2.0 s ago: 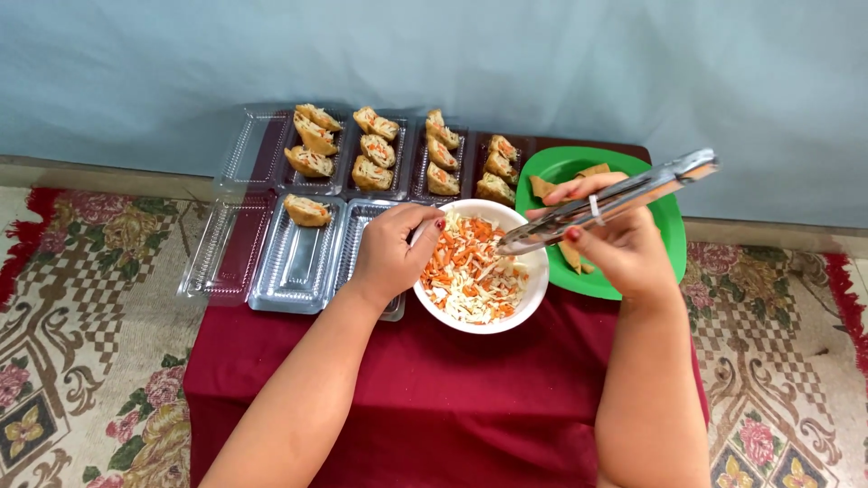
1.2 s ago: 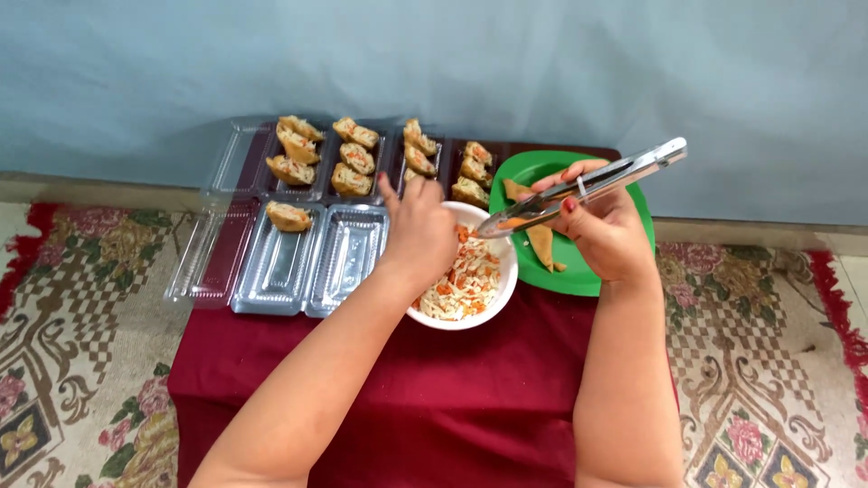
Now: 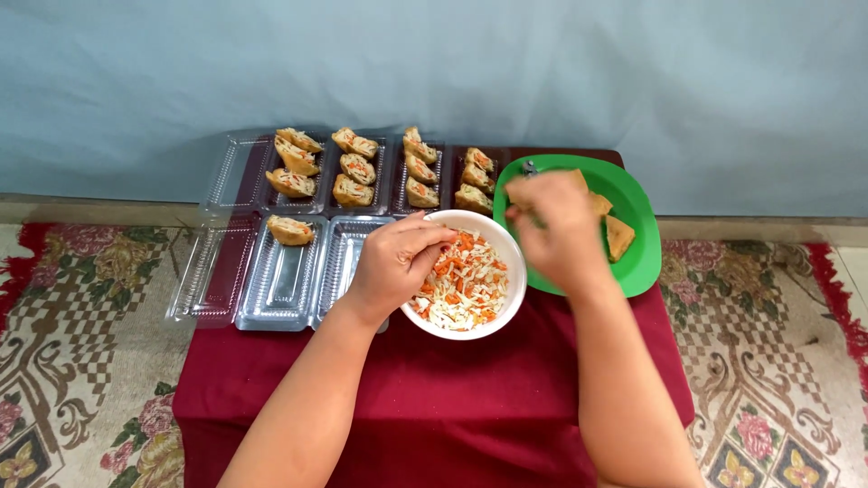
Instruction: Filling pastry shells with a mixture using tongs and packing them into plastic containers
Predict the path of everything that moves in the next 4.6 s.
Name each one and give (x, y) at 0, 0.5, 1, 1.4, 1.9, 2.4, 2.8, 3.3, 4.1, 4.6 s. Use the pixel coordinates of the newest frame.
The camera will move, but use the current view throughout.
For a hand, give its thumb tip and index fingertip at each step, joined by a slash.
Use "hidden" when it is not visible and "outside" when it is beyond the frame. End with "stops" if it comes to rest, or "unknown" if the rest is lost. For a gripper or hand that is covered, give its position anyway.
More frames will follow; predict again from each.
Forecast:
metal tongs: (545, 192) (568, 221) stops
handful of shredded cabbage and carrot: (449, 244) (452, 236) (465, 233) (463, 237) (464, 231) (456, 234) (458, 231) (462, 235) (464, 239) (458, 234)
left hand: (445, 239)/(458, 234) (456, 243)/(460, 218) (458, 243)/(462, 238) (455, 239)/(458, 237) (456, 236)/(461, 233) (448, 234)/(457, 231) (456, 234)/(462, 232) (447, 263)/(446, 253) (450, 236)/(460, 239) (448, 238)/(455, 231)
right hand: (516, 209)/(508, 190) (478, 243)/(463, 235) (477, 235)/(468, 232) (478, 239)/(462, 231) (471, 236)/(461, 239) (465, 236)/(456, 231) (467, 232)/(458, 236) (487, 238)/(478, 226) (464, 247)/(463, 232) (472, 233)/(468, 229)

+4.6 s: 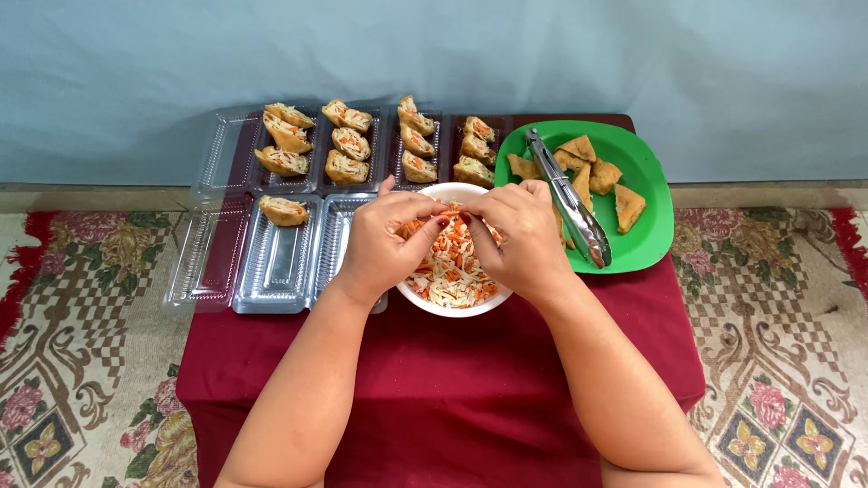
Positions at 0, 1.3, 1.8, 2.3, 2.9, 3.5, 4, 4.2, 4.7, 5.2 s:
left hand: (441, 219)/(447, 212) (450, 219)/(454, 222) (442, 215)/(449, 215) (448, 214)/(454, 217) (444, 227)/(452, 228) (444, 220)/(451, 219) (445, 222)/(443, 219) (453, 226)/(452, 220) (452, 220)/(450, 223) (429, 252)/(421, 243)
right hand: (465, 212)/(460, 209) (465, 209)/(461, 209) (464, 218)/(456, 216) (467, 217)/(457, 223) (475, 223)/(474, 215) (463, 230)/(459, 219) (464, 209)/(464, 213) (459, 215)/(462, 219) (467, 214)/(465, 218) (476, 221)/(467, 211)

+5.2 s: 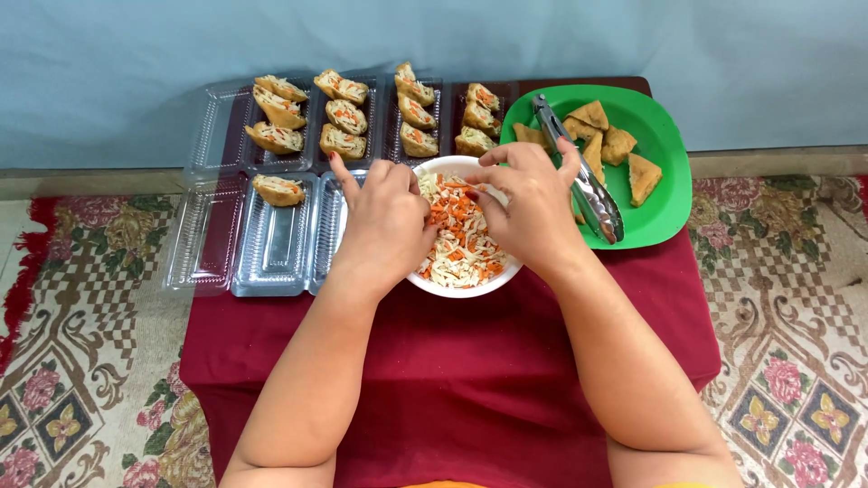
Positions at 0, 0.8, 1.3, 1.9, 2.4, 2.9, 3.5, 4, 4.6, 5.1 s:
handful of shredded cabbage and carrot: (454, 201) (455, 193) (459, 189) (463, 187) (456, 190) (464, 183) (459, 195) stops
left hand: (432, 227)/(423, 218) (446, 200)/(453, 200) (451, 194)/(457, 182) (449, 192)/(458, 174) (449, 192)/(456, 151) (451, 180)/(465, 168) (438, 197)/(443, 196) (443, 193)/(457, 161) (446, 192)/(458, 158) (445, 196)/(452, 143)

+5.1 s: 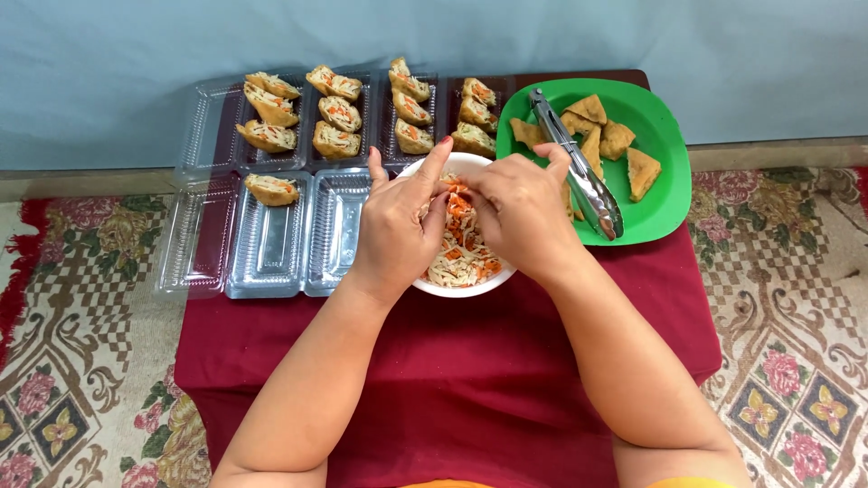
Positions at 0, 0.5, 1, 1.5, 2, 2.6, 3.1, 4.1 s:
left hand: (443, 193)/(449, 139) (446, 197)/(451, 135) (456, 179)/(480, 147) (441, 208)/(439, 200) (460, 191)/(460, 193) (439, 217)/(435, 209) (447, 199)/(454, 196) (449, 196)/(461, 187)
right hand: (473, 187)/(468, 186) (461, 195)/(465, 195) (468, 191)/(471, 199) (477, 189)/(481, 188) (473, 195)/(476, 194) (477, 186)/(478, 188) (465, 204)/(472, 196) (472, 182)/(477, 187)

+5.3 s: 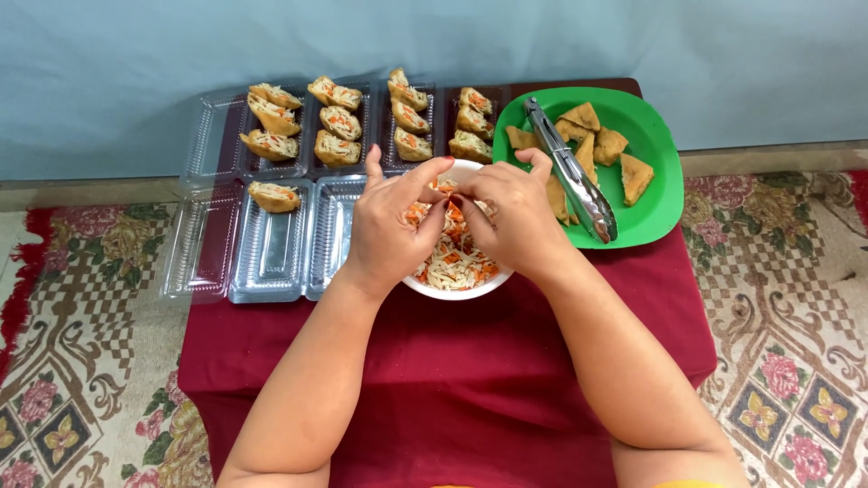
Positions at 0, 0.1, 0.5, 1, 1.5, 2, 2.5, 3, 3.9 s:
handful of shredded cabbage and carrot: (449, 194) (451, 192) (458, 193) (463, 192) (463, 187) (465, 190) (455, 193) (459, 192) (466, 176)
left hand: (441, 200)/(454, 159) (447, 193)/(462, 163) (439, 183)/(443, 189) (438, 176)/(448, 179) (456, 184)/(462, 183) (453, 186)/(460, 196) (428, 185)/(432, 185) (440, 191)/(454, 188) (457, 182)/(438, 154)
right hand: (460, 197)/(458, 195) (459, 194)/(454, 193) (477, 189)/(469, 189) (481, 182)/(478, 176) (472, 180)/(472, 181) (471, 179)/(469, 180) (480, 191)/(473, 192) (466, 196)/(462, 182) (473, 171)/(469, 173)

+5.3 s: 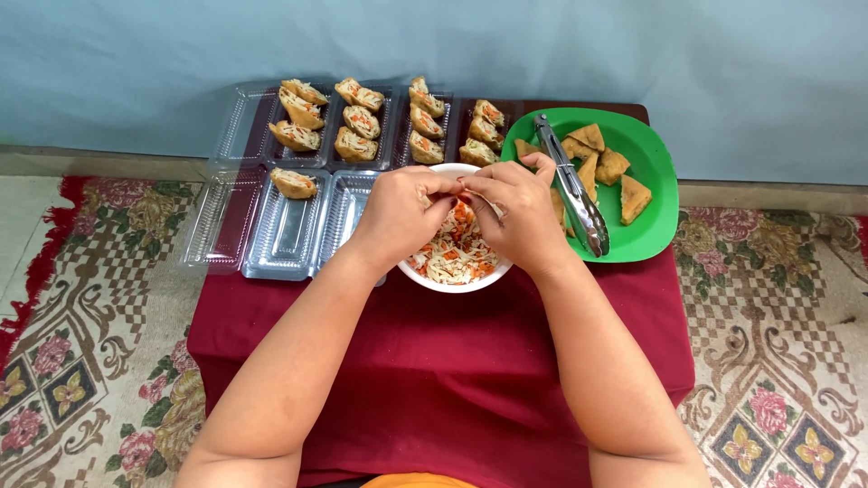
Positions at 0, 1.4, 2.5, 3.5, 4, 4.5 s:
metal tongs: (572, 184) (572, 184) (572, 184) (625, 99) (539, 128) (553, 137)
handful of shredded cabbage and carrot: (461, 197) (456, 196) (443, 201) hidden hidden hidden
left hand: (449, 202)/(463, 194) (441, 200)/(451, 156) (411, 185)/(408, 180) (390, 214)/(401, 190) (405, 188)/(410, 173) (408, 169)/(403, 155)
right hand: (464, 193)/(460, 184) (461, 196)/(460, 194) (475, 209)/(468, 196) (605, 114)/(608, 98) (511, 160)/(530, 132) (523, 156)/(532, 139)

